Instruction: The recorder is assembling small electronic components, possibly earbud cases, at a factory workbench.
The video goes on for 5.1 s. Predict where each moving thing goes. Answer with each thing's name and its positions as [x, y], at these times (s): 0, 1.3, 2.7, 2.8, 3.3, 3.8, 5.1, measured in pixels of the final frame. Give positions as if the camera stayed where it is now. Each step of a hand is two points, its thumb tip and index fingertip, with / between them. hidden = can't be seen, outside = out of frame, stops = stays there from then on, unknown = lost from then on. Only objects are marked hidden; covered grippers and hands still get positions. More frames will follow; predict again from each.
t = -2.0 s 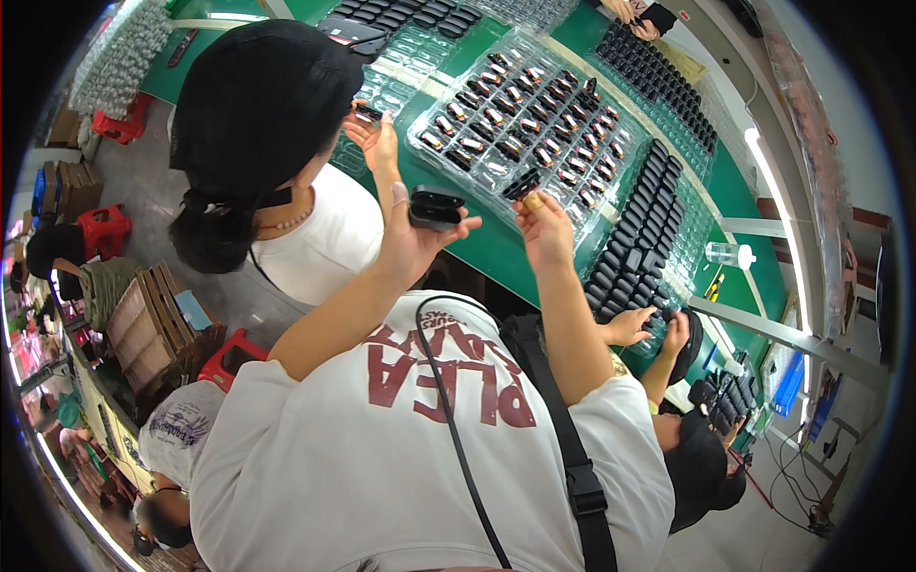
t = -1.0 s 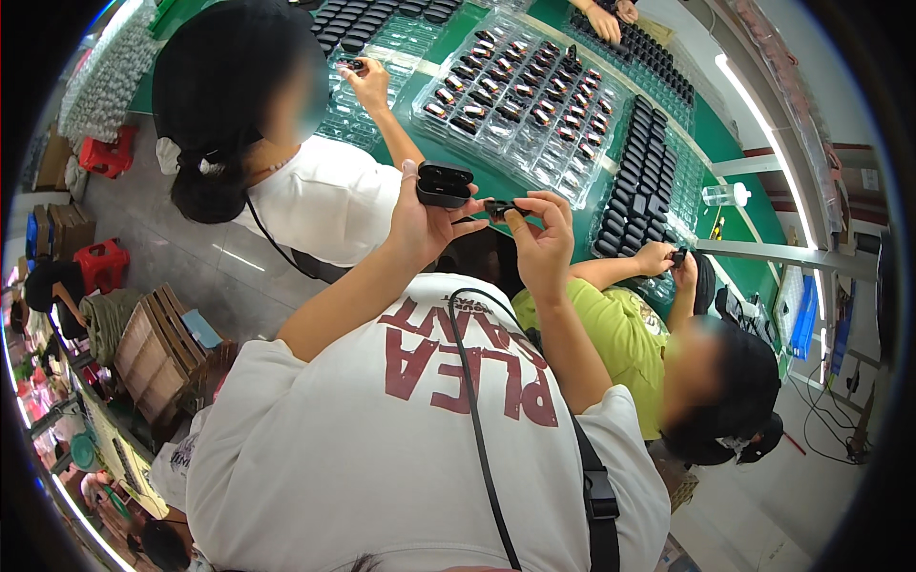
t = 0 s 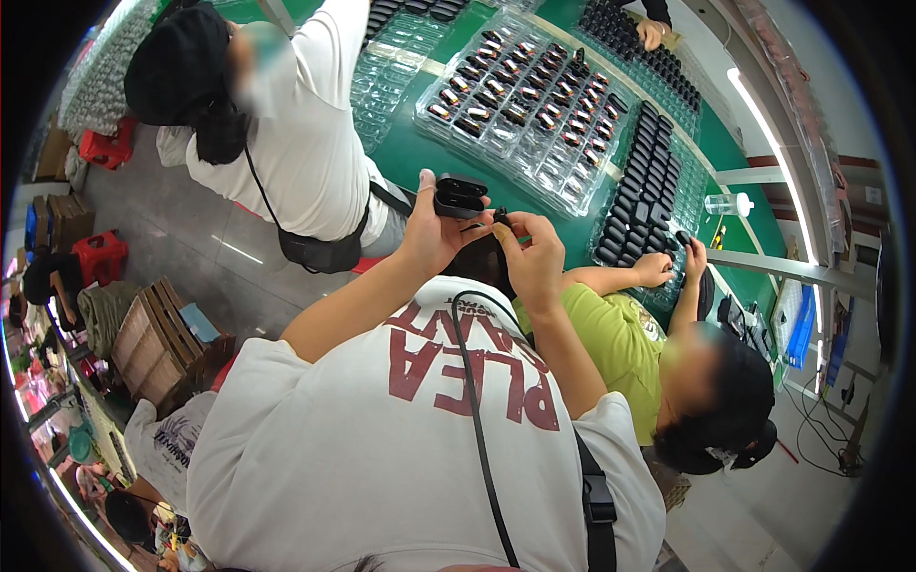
black earbud case: [459, 197] [466, 222] [473, 217] [478, 224] [472, 251] [482, 227] hidden
black earbud case insert: [501, 217] [470, 221] hidden hidden hidden hidden hidden
left hand: [420, 172]/[473, 187] [447, 186]/[485, 202] [467, 220]/[468, 224] [470, 230]/[472, 228] [453, 258]/[465, 225] [461, 250]/[471, 225] [453, 219]/[456, 219]
right hand: [500, 225]/[507, 222] [489, 230]/[481, 218] [512, 224]/[526, 209] [501, 231]/[505, 209] [484, 260]/[480, 227] [483, 242]/[476, 231] [622, 222]/[617, 225]

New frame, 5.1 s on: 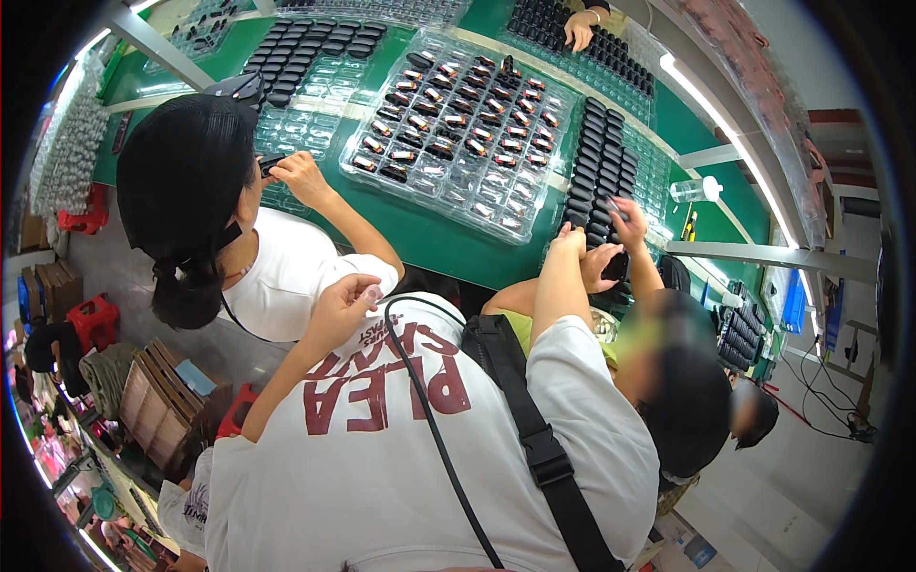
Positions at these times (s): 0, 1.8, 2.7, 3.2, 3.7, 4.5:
black earbud case: hidden hidden [411, 58] [390, 52] [345, 281] [332, 290]
left hand: [371, 288]/[378, 284] outside [323, 258]/[337, 247] [303, 241]/[330, 247] [313, 233]/[370, 275] [305, 273]/[344, 289]
right hand: [573, 226]/[568, 229] [462, 263]/[478, 267] [387, 79]/[408, 67] [389, 66]/[403, 69] [360, 292]/[375, 291] [395, 173]/[401, 169]

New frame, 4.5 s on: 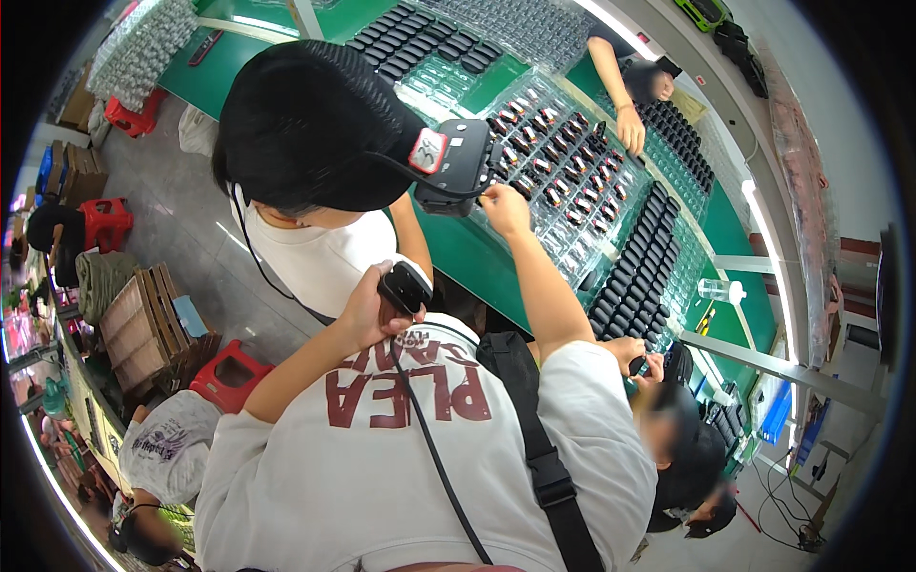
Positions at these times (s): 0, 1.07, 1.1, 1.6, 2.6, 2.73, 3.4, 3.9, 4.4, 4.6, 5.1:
black earbud case: [405, 287] [434, 247] [434, 248] [429, 258] [437, 264] [443, 275] [450, 289] [460, 295] [463, 312] [454, 319] [461, 304]
black earbud case insert: hidden [475, 252] [473, 255] [454, 280] [469, 299] [464, 291] [451, 293] hidden hidden hidden hidden
left hand: [383, 261]/[417, 290] [404, 226]/[440, 242] [407, 227]/[442, 244] [404, 232]/[443, 256] [412, 233]/[449, 263] [424, 245]/[453, 280] [434, 267]/[459, 291] [448, 282]/[448, 303] [445, 320]/[455, 303] [438, 323]/[452, 298] [437, 311]/[454, 291]
right hand: [481, 197]/[485, 195] [491, 242]/[485, 248] [488, 250]/[482, 255] [447, 283]/[447, 293] [482, 317]/[480, 303] [480, 307]/[476, 293] [454, 320]/[453, 301] [459, 318]/[463, 317] [460, 325]/[463, 299] [461, 330]/[464, 304] [464, 310]/[458, 305]

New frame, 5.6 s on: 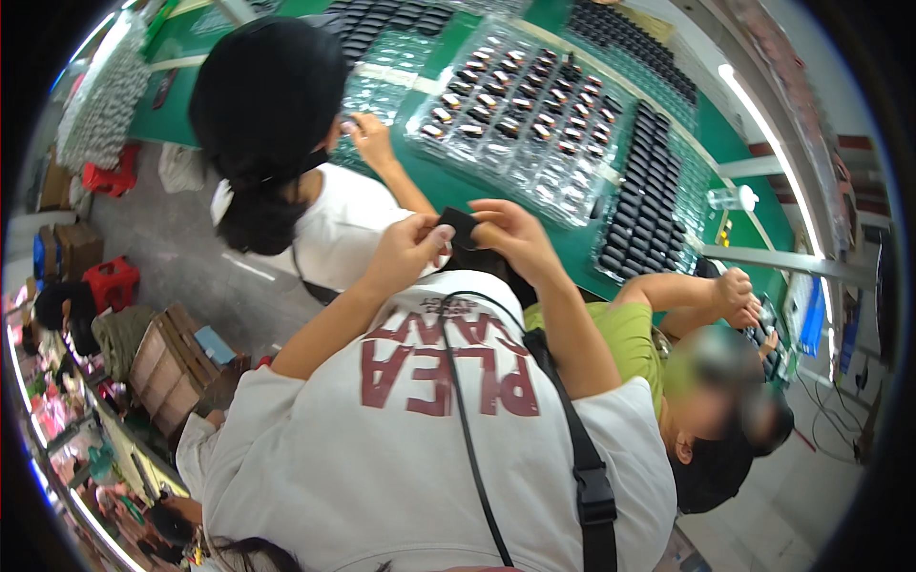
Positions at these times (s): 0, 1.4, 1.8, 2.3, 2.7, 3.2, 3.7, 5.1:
black earbud case: hidden [598, 108] [596, 90] [462, 210] [424, 232] [411, 239] [431, 201] [454, 232]
black earbud case insert: hidden hidden hidden [466, 128] [466, 128] [469, 116] [474, 200] [457, 231]
left hand: [444, 231]/[446, 228] [453, 207]/[452, 209] [451, 188]/[453, 191] [432, 169]/[479, 209] [391, 205]/[437, 226] [372, 221]/[428, 232] [383, 185]/[440, 186] [425, 204]/[457, 227]
right hand: [479, 220]/[467, 212] [598, 96]/[599, 110] [601, 100]/[602, 101] [485, 211]/[476, 204] [467, 142]/[468, 135] [470, 122]/[473, 121] [466, 205]/[470, 206] [474, 244]/[464, 234]

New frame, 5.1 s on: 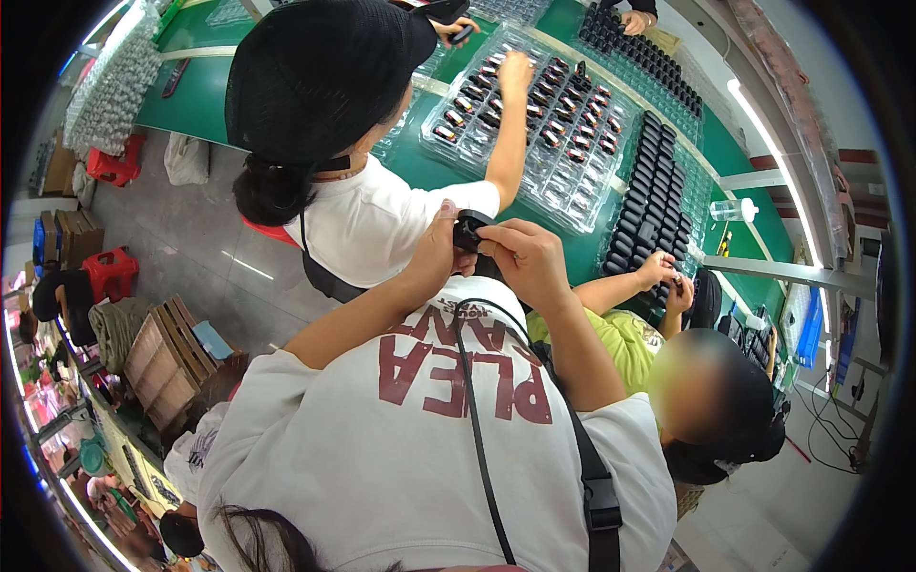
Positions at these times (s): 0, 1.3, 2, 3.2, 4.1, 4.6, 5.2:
black earbud case: [471, 230] [479, 223] [486, 256] hidden hidden hidden hidden
left hand: [445, 202]/[474, 226] [469, 221]/[472, 222] [466, 259]/[481, 229] [475, 224]/[472, 225] [477, 213]/[474, 216] [471, 211]/[472, 214] [474, 193]/[472, 197]
right hand: [492, 243]/[483, 232] [503, 235]/[513, 214] [497, 260]/[491, 229] [631, 188]/[629, 195] [587, 132]/[585, 134] [606, 148]/[604, 151] [609, 107]/[610, 117]

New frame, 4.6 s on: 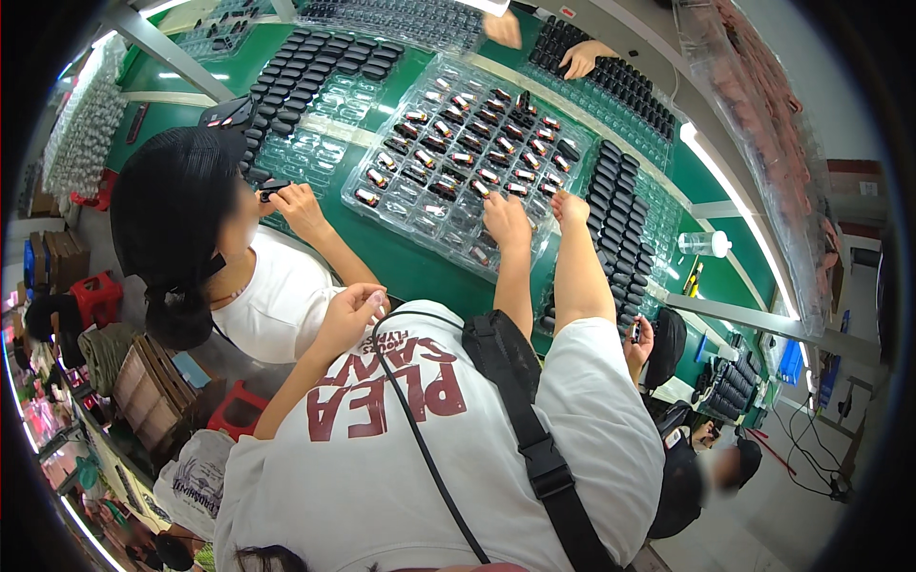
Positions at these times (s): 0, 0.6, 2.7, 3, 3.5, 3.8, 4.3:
black earbud case: [568, 149] [563, 152] [352, 349] [357, 347] [376, 352] [429, 346] [429, 341]
left hand: [377, 294]/[382, 292] [383, 272]/[386, 271] [332, 299]/[373, 318] [332, 296]/[374, 312] [326, 298]/[361, 307] outside outside
right hand: [558, 188]/[556, 191] [565, 139]/[568, 149] [364, 358]/[367, 348] [368, 355]/[371, 346] [390, 353]/[394, 343] [434, 343]/[439, 336] [438, 343]/[443, 334]

